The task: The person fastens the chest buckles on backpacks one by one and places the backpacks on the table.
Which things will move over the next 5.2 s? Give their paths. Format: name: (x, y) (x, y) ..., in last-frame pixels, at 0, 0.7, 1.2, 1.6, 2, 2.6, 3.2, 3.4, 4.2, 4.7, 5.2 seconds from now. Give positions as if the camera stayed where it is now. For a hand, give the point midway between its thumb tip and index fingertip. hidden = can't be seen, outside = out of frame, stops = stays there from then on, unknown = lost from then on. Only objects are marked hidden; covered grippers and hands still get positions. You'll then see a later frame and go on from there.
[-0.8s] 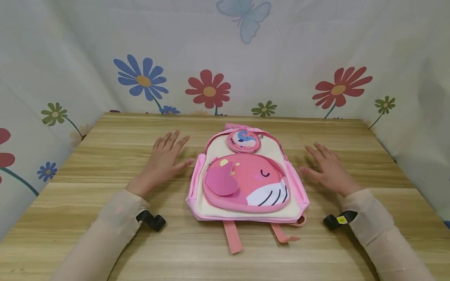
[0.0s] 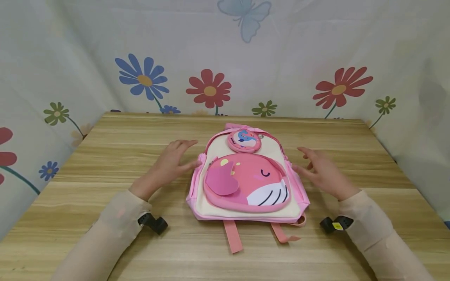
pink whale backpack: (247, 175) (247, 175) (248, 174) (248, 175) (247, 175) (247, 173) (243, 171) (241, 169) (235, 164) (229, 159) (225, 157)
left hand: (196, 152) (200, 162) (201, 162) (202, 162) (203, 160) (202, 154) (199, 147) (196, 143) (193, 134) (192, 122) (196, 119)
right hand: (288, 158) (279, 174) (278, 175) (277, 175) (277, 175) (276, 176) (274, 174) (272, 174) (268, 171) (259, 169) (252, 170)

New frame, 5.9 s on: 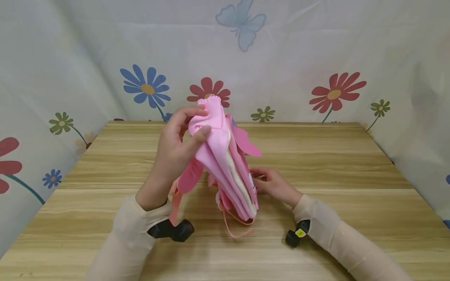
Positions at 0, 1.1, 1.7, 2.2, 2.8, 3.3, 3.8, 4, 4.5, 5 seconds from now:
pink whale backpack: (226, 158) (231, 155) (238, 155) (243, 154) (250, 153) (250, 152) (254, 151) (255, 151) (259, 149) (264, 148)
left hand: (204, 123) (218, 119) (228, 118) (236, 111) (245, 102) (243, 100) (219, 97) (211, 104) (203, 129) (209, 144)
right hand: (243, 175) (248, 176) (269, 149) (262, 102) (236, 102) (236, 106) (241, 106) (242, 106) (254, 102) (263, 101)

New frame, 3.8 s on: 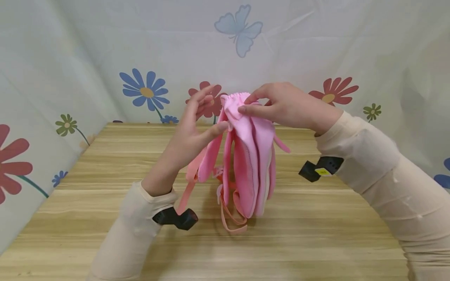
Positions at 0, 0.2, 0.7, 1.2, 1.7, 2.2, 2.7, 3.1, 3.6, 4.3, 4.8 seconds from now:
pink whale backpack: (250, 155) (251, 154) (255, 152) (259, 152) (264, 152) (269, 151) (275, 152) (277, 153) (273, 160) (265, 169) (257, 173)
left hand: (217, 105) (209, 110) (201, 132) (208, 147) (225, 152) (233, 155) (239, 158) (242, 160) (245, 167) (243, 173) (240, 177)
right hand: (238, 112) (239, 112) (250, 108) (259, 107) (268, 107) (280, 108) (293, 109) (299, 112) (304, 125) (303, 146) (297, 162)

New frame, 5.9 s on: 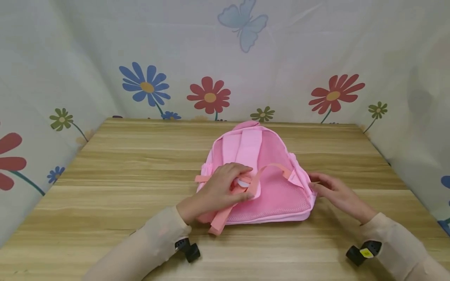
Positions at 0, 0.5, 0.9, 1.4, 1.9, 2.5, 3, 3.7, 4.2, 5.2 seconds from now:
left hand: (247, 181) (237, 170) (230, 164) (226, 163) (224, 165) (224, 165) (226, 167) (230, 166) (239, 176) (250, 183)
right hand: (300, 179) (302, 170) (293, 158) (257, 155) (232, 163) (231, 172) (236, 179) (239, 174) (251, 168) (263, 174)

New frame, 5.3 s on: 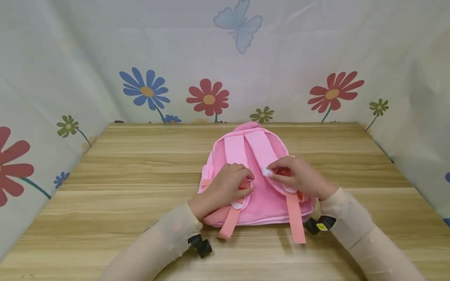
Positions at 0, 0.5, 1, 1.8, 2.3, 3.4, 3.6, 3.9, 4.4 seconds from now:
left hand: (248, 183) (238, 182) (237, 179) (238, 179) (238, 180) (240, 182) stops
right hand: (263, 174) (261, 178) (257, 179) (252, 181) (252, 181) (250, 184) stops

